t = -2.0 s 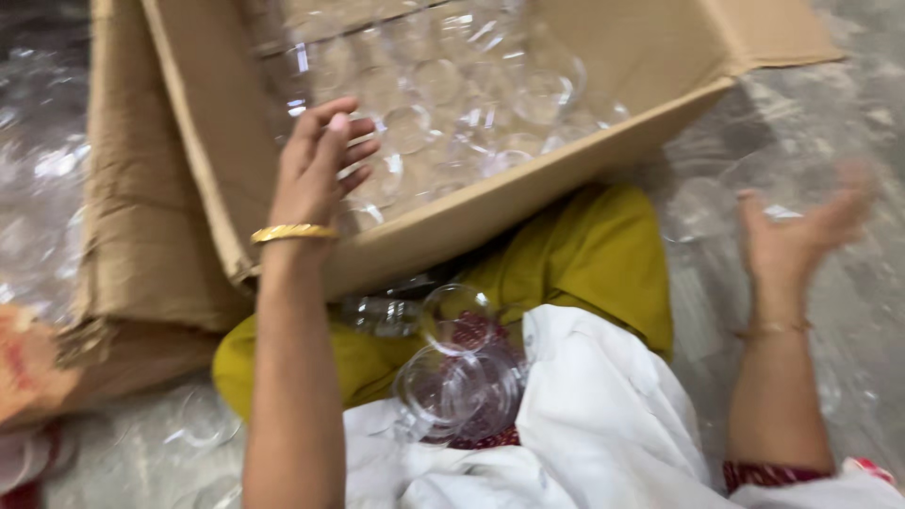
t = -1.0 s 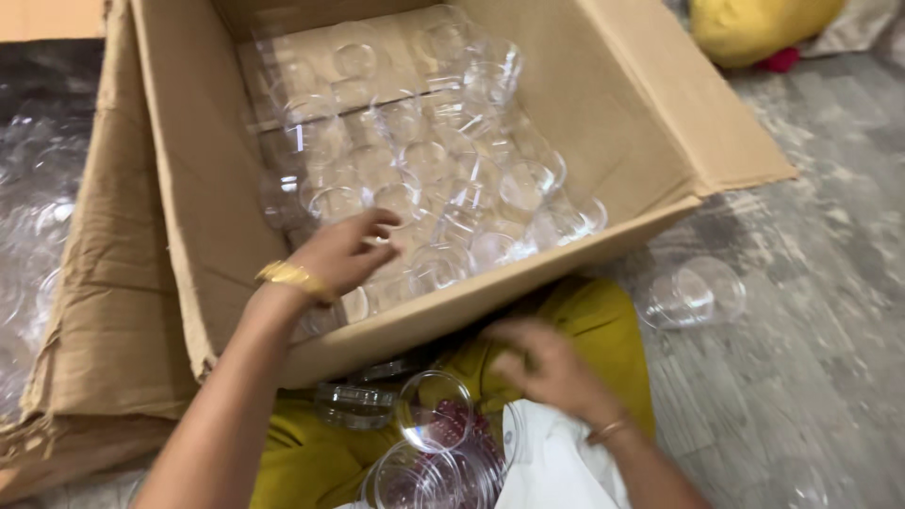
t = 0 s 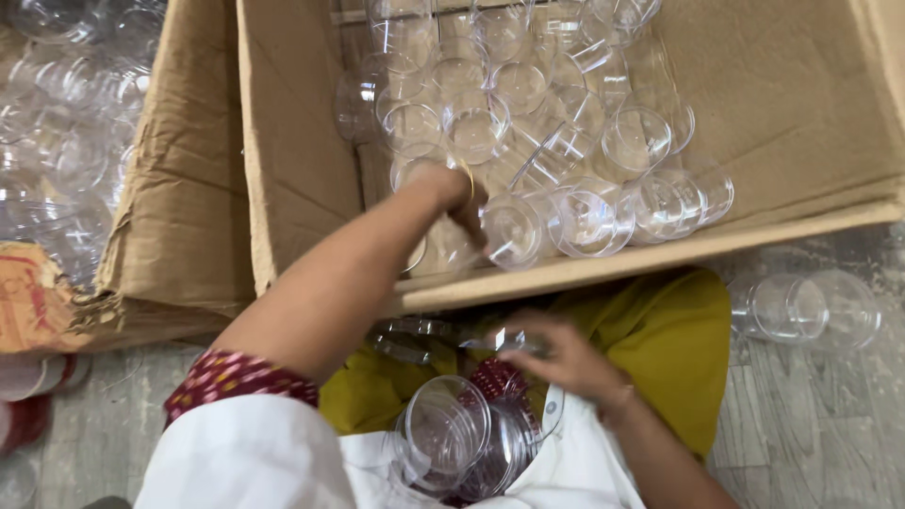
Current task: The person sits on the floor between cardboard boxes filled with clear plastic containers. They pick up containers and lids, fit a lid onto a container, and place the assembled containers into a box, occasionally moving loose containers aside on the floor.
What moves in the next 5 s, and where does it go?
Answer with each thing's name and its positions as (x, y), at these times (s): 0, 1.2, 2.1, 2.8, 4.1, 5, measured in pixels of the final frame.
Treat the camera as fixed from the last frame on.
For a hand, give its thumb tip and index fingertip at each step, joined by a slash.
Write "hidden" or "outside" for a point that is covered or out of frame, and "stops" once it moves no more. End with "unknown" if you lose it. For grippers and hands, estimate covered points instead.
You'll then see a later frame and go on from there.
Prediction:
clear plastic container: (450, 240) (431, 109) (410, 131) (462, 181) (446, 207) (435, 225)
clear round plastic lid: (506, 339) (804, 310) (821, 384) stops
clear round plastic lid: hidden hidden (474, 334) (512, 207) (484, 220) (478, 226)
left hand: (479, 254)/(466, 216) (380, 100)/(379, 18) (362, 97)/(377, 31) (445, 115)/(467, 95) (455, 122)/(471, 102) (484, 253)/(472, 116)
right hand: (505, 359)/(494, 332) (835, 291)/(864, 265) (537, 305)/(537, 293) (511, 222)/(579, 72) (496, 246)/(516, 96) (499, 255)/(493, 106)

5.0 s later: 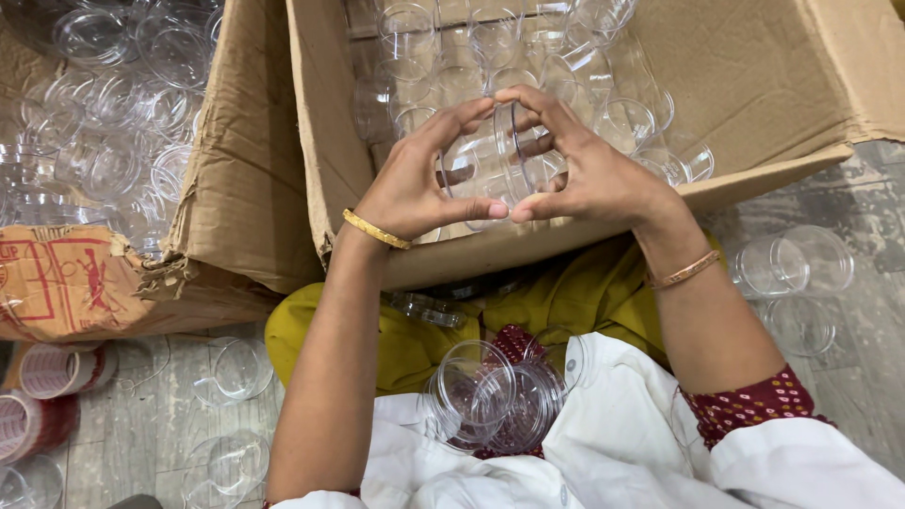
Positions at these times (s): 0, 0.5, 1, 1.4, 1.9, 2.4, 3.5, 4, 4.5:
clear plastic container: (478, 163) (787, 140) (831, 254) (836, 254) (844, 258) stops
clear round plastic lid: (515, 158) (871, 158) (847, 250) (852, 250) (856, 256) stops
clear plastic container: hidden hidden hidden hidden hidden hidden hidden (511, 200) (499, 223)
clear round plastic lid: hidden hidden hidden hidden hidden hidden (550, 372) (671, 334) (676, 335)
left hand: (503, 219)/(486, 101) (464, 151)/(438, 69) (460, 180)/(455, 140) (457, 183)/(454, 146) (468, 185)/(462, 147) (480, 169)/(478, 134) (507, 490)/(523, 471) (506, 143)/(506, 134) (511, 170)/(505, 169)
right hand: (515, 223)/(504, 92) (727, 217)/(871, 112) (779, 271)/(851, 232) (782, 270)/(853, 232) (763, 333)/(792, 331) (531, 314)/(514, 288) (564, 381)/(550, 359) (685, 341)/(677, 279) (633, 372)/(693, 285)

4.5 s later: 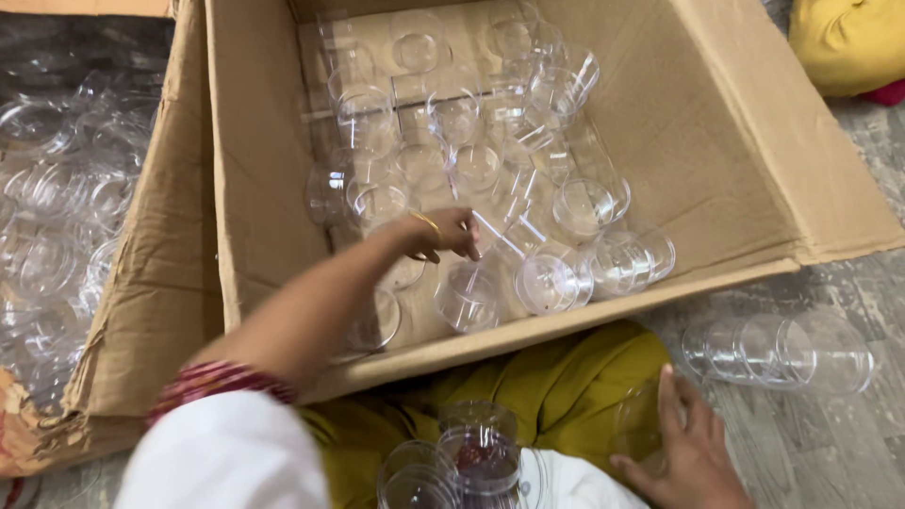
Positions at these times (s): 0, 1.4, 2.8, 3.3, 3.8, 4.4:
clear plastic container: (471, 293) (428, 279) (857, 354) (856, 344) (837, 371) (837, 371)
clear round plastic lid: (653, 424) (300, 446) outside (903, 360) outside outside
clear plastic container: hidden hidden (464, 292) (463, 303) (455, 274) (431, 195)
clear round plastic lid: hidden hidden hidden hidden (472, 425) (484, 178)
left hand: (480, 240)/(475, 237) (408, 252)/(412, 184) (443, 312)/(467, 266) (476, 311)/(460, 286) (448, 242)/(435, 239) (392, 226)/(392, 209)
right hand: (613, 457)/(669, 364) (456, 355)/(470, 213) (802, 360)/(892, 328) (800, 346)/(899, 322) (478, 430)/(473, 387) (470, 201)/(505, 175)

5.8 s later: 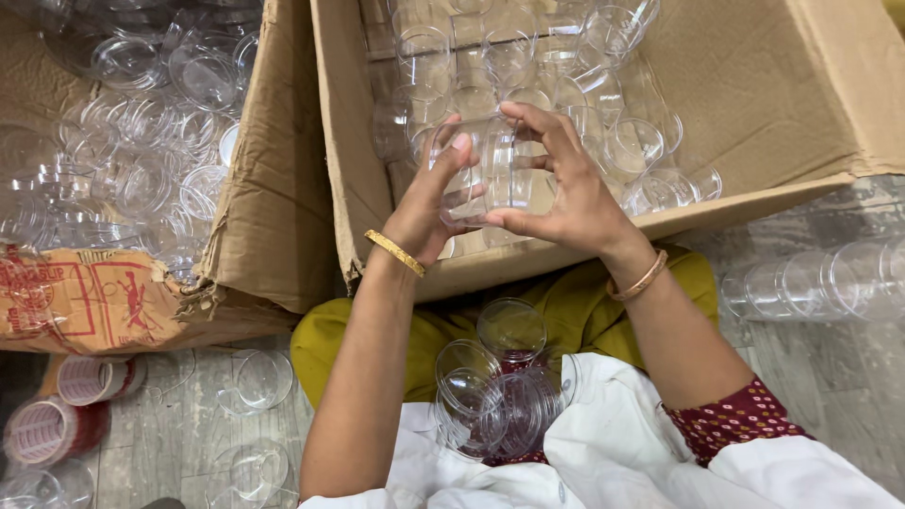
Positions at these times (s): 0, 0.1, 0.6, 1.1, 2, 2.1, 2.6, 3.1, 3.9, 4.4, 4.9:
clear lidded plastic container: (782, 288) (782, 288) (782, 288) (782, 288) (782, 288) (782, 288) (782, 288) (782, 288) (793, 286) (859, 277) outside
clear lidded plastic container: (745, 293) (745, 293) (745, 293) (745, 293) (745, 293) (745, 293) (745, 293) (745, 293) (758, 291) (810, 276) (897, 221)
clear plastic container: (820, 283) (820, 283) (820, 283) (820, 283) (820, 283) (820, 283) (820, 283) (820, 283) (840, 279) outside hidden
clear round plastic lid: (829, 281) (829, 281) (829, 281) (829, 281) (829, 281) (829, 281) (829, 281) (829, 281) (852, 277) outside hidden
clear plastic container: (867, 279) (867, 279) (867, 279) (867, 279) (867, 279) (867, 279) (867, 279) (867, 279) (886, 274) outside hidden
clear round plastic lid: (878, 277) (878, 277) (878, 277) (878, 277) (878, 277) (878, 277) (878, 277) (878, 277) outside outside hidden
clear plastic container: (471, 173) (469, 172) (476, 170) (473, 176) (470, 183) (471, 182) (873, 167) outside outside outside hidden
clear round plastic lid: (506, 167) (505, 166) (525, 155) (505, 169) (503, 179) (505, 177) outside outside outside outside hidden
left hand: (460, 146)/(455, 119) (459, 146)/(456, 119) (454, 143)/(454, 122) (458, 146)/(462, 131) (464, 151)/(466, 135) (464, 151)/(466, 137) (464, 179)/(457, 151) (462, 194)/(460, 166) (455, 194)/(457, 170) (457, 209)/(464, 186) (480, 232)/(482, 207)
right hand: (493, 223)/(510, 106) (492, 223)/(506, 106) (499, 213)/(530, 94) (495, 230)/(501, 112) (497, 240)/(499, 127) (497, 236)/(501, 116) (803, 214)/outside (901, 271)/outside (717, 291)/(805, 314) (783, 281)/(859, 291) (853, 206)/(904, 213)

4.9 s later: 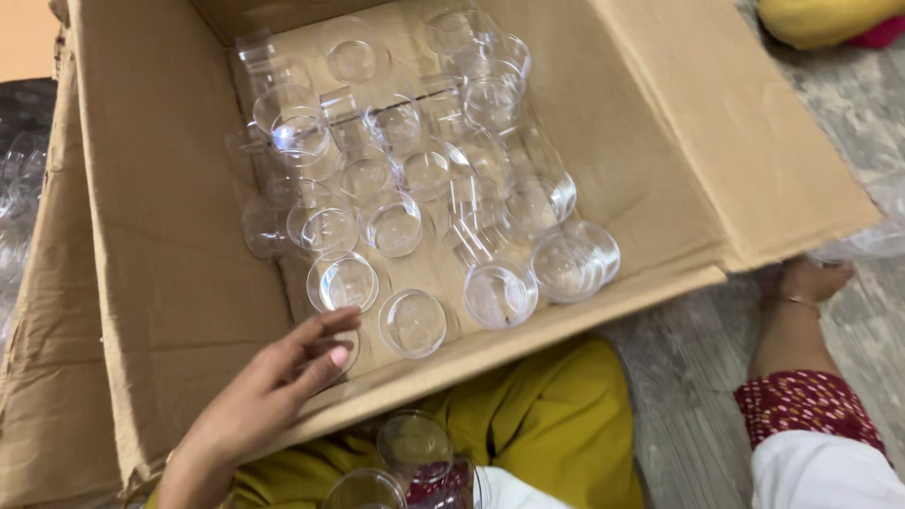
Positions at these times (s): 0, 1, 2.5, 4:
clear plastic container: (478, 226) (462, 192) (265, 307) (200, 413)
clear round plastic lid: hidden hidden (175, 436) outside
left hand: (346, 360)/(361, 317) (452, 236)/(480, 196) (222, 279)/(261, 231) (258, 287)/(296, 244)
right hand: (792, 225)/(847, 227) (702, 278)/(694, 268) (344, 273)/(325, 196) (339, 381)/(302, 259)

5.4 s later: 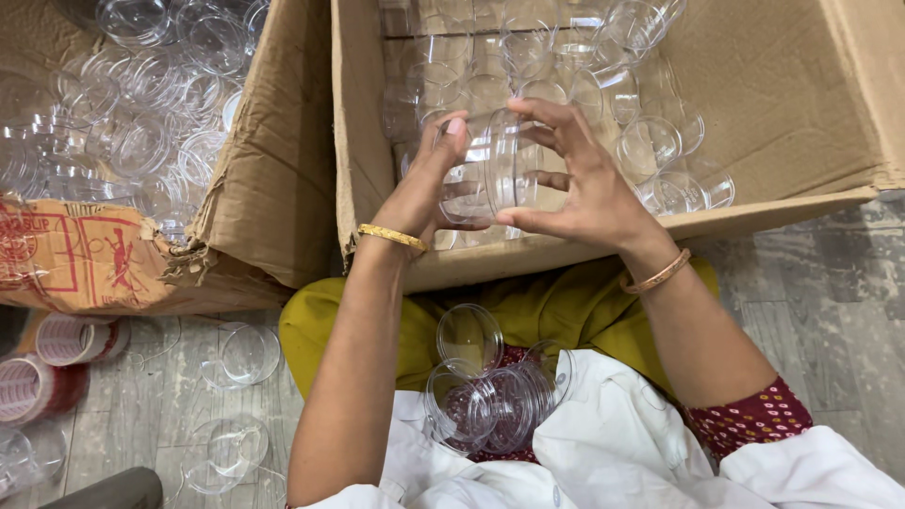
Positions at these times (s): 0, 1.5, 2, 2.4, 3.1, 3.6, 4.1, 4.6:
clear plastic container: (474, 173) (857, 297) (754, 287) (758, 324) stops
clear round plastic lid: (509, 167) (875, 298) (760, 283) (764, 322) stops
clear plastic container: hidden (481, 188) (499, 159) (497, 87) (460, 132) (475, 144) (483, 162) (481, 168)
clear round plastic lid: (470, 336) (470, 336) (470, 336) (464, 344) (536, 144) (544, 143) (519, 159) (516, 166)
left hand: (455, 125)/(464, 115) (448, 171)/(470, 157) (491, 175)/(473, 157) (453, 96)/(421, 15) (407, 99)/(417, 54) (462, 107)/(458, 88) (473, 119)/(471, 99) (472, 128)/(476, 106)
right hand: (504, 224)/(516, 106) (814, 319)/outside (719, 282)/(748, 265) (452, 386)/(431, 308) (501, 197)/(526, 97) (512, 209)/(563, 89) (504, 226)/(528, 109) (501, 233)/(520, 117)

